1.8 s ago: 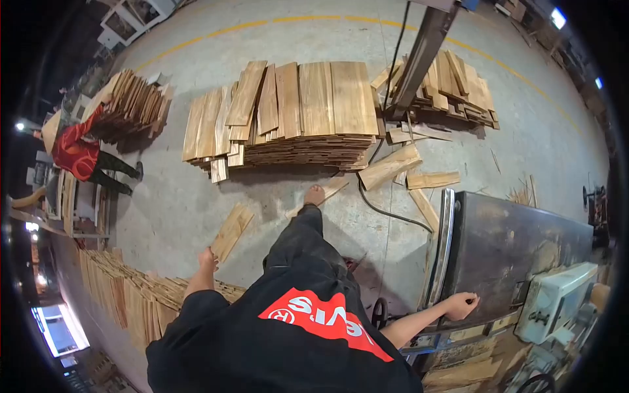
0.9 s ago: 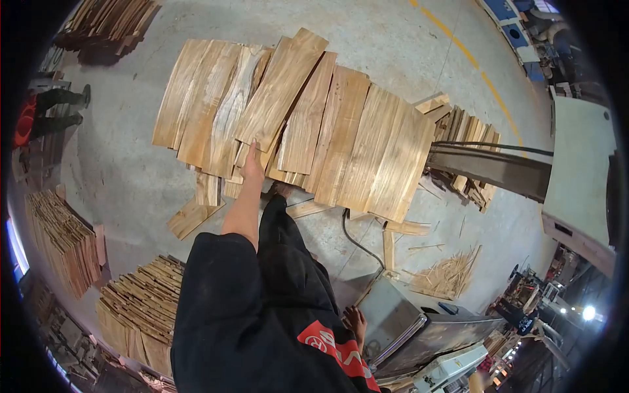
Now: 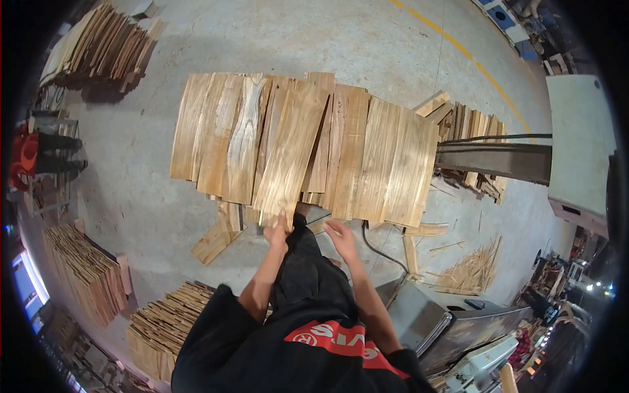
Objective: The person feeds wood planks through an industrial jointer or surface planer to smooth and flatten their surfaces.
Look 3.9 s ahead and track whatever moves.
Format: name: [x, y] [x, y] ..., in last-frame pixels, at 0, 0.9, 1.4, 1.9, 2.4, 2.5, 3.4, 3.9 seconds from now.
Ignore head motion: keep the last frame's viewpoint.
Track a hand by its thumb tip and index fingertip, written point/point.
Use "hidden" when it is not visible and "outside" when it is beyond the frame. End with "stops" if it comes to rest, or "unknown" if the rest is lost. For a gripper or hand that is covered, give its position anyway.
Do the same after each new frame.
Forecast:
bunch of wood planks: [292, 149] [339, 185] [443, 269] [454, 318] [420, 378] [410, 384] [400, 386] [400, 386]
left hand: [284, 211]/[279, 214] [303, 176]/[313, 188] [419, 296]/[424, 268] [452, 313]/[450, 302] [432, 382]/[428, 379] [427, 386]/[422, 384] outside [454, 366]/[445, 371]
right hand: [326, 227]/[329, 224] [325, 244]/[328, 230] [398, 330]/[416, 307] [420, 353]/[427, 344] [417, 388]/[412, 386] outside/[410, 392] [432, 388]/[431, 386] [424, 389]/[432, 386]

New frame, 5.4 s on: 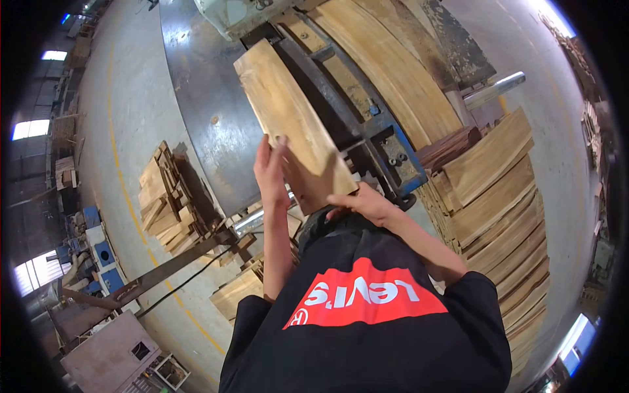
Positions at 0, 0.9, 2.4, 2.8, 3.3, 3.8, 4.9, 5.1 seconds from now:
short pale wood plank: [293, 128] [290, 66] [284, 66] [268, 58] [262, 56] [260, 59] [262, 57] [245, 45]
left hand: [286, 143]/[276, 133] [318, 142]/[281, 94] [297, 112]/[270, 81] [297, 111]/[264, 79] [297, 113]/[264, 80] [296, 113]/[263, 81] [210, 80]/[215, 78] [129, 57]/[134, 56]
right hand: [330, 200]/[327, 198] [324, 137]/[325, 154] [310, 101]/[304, 114] [313, 102]/[303, 112] [308, 100]/[305, 115] [308, 100]/[305, 115] [288, 77]/[285, 86] [282, 80]/[284, 88]

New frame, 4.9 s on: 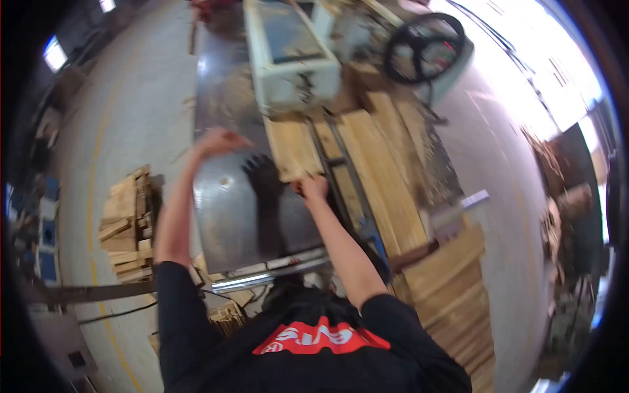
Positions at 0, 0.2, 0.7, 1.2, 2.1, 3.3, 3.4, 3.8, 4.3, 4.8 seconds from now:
short pale wood plank: [293, 147] [289, 134] [289, 134] [289, 134] hidden hidden hidden hidden hidden hidden
bark-edged wood plank: [193, 37] [193, 37] [193, 37] [193, 37] [222, 102] [330, 206] [325, 201] [318, 174] [302, 140] [296, 144]
left hand: [243, 145]/[244, 144] [186, 78]/[188, 79] [233, 176]/[219, 164] [230, 174]/[219, 166] [230, 144]/[205, 134] [313, 259]/[302, 236] [311, 254]/[301, 231] [305, 233]/[294, 210] [287, 179]/[279, 159] [287, 196]/[270, 176]
right hand: [302, 170]/[297, 177] [300, 173]/[299, 180] [293, 173]/[292, 179] [292, 178]/[292, 183] [292, 178]/[290, 181] [318, 254]/[320, 237] [316, 249]/[319, 232] [311, 225]/[311, 209] [294, 171]/[294, 158] [296, 148]/[296, 137]

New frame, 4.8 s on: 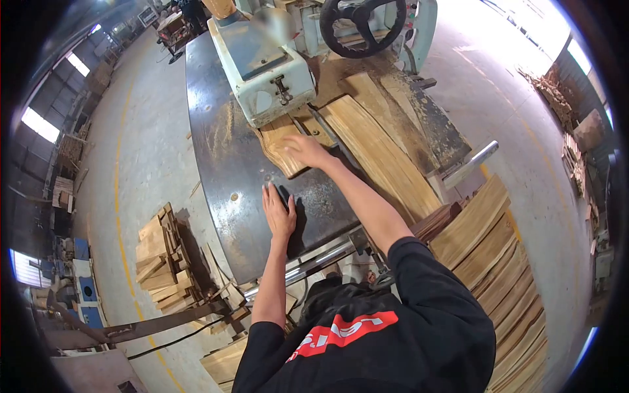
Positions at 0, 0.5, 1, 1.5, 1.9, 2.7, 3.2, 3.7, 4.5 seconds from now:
long straight wood plank: [381, 157] [381, 157] [370, 157] [325, 212] [312, 228] [304, 167] [285, 149] [275, 144] [264, 142]
right hand: [286, 150]/[285, 139] [386, 190]/[408, 159] [389, 178]/[404, 161] [355, 207]/[329, 211] [335, 223]/[323, 229] [324, 213]/[321, 198] [305, 178]/[297, 169] [290, 162]/[285, 154] [285, 189]/[287, 193]

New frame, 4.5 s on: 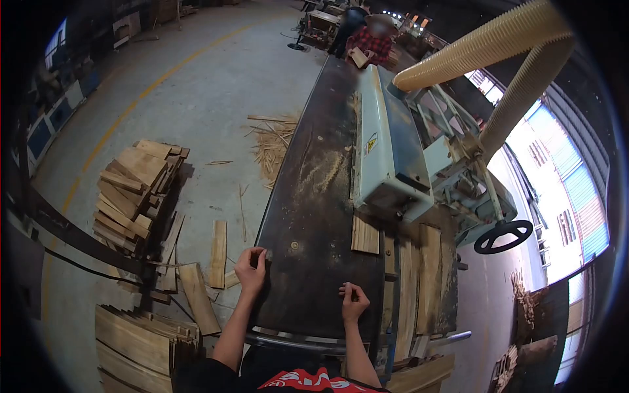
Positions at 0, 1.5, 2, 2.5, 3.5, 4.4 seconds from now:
narrow wood strip: [409, 293] [409, 293] [409, 293] [409, 293] [417, 273] [345, 290]
left hand: [262, 252]/[260, 251] [261, 248]/[258, 254] [263, 246]/[260, 253] [263, 246]/[263, 251] [263, 252]/[263, 258] [347, 328]/[356, 307]
right hand: [350, 283]/[345, 284] [411, 346]/[348, 345] [408, 278]/[423, 269] [407, 305]/[424, 300] [411, 300]/[414, 297] [360, 334]/[363, 325]

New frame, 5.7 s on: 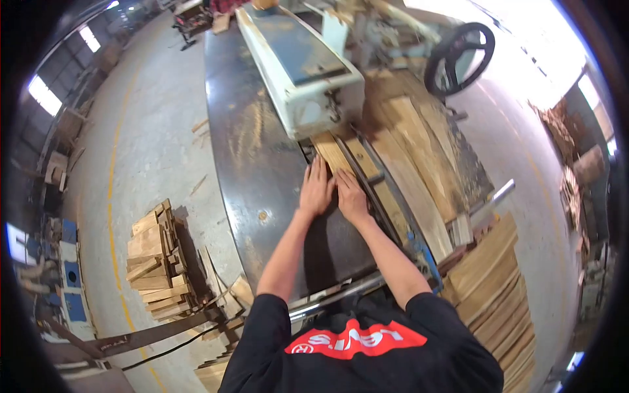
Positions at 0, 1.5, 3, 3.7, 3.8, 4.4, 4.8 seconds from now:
bark-edged wood plank: hidden [217, 93] [343, 234] [355, 207] [353, 201] [338, 173] [329, 158]
left hand: [335, 180]/[322, 157] [237, 120]/[212, 120] [362, 306]/[331, 272] [373, 278]/[353, 249] [371, 274]/[350, 245] [355, 241]/[334, 210] [339, 213]/[319, 182]
right hand: [341, 187]/[337, 172] [355, 212]/[351, 207] [367, 256]/[367, 253] [365, 254]/[369, 235] [362, 250]/[366, 230] [343, 213]/[348, 196] [325, 185]/[331, 168]

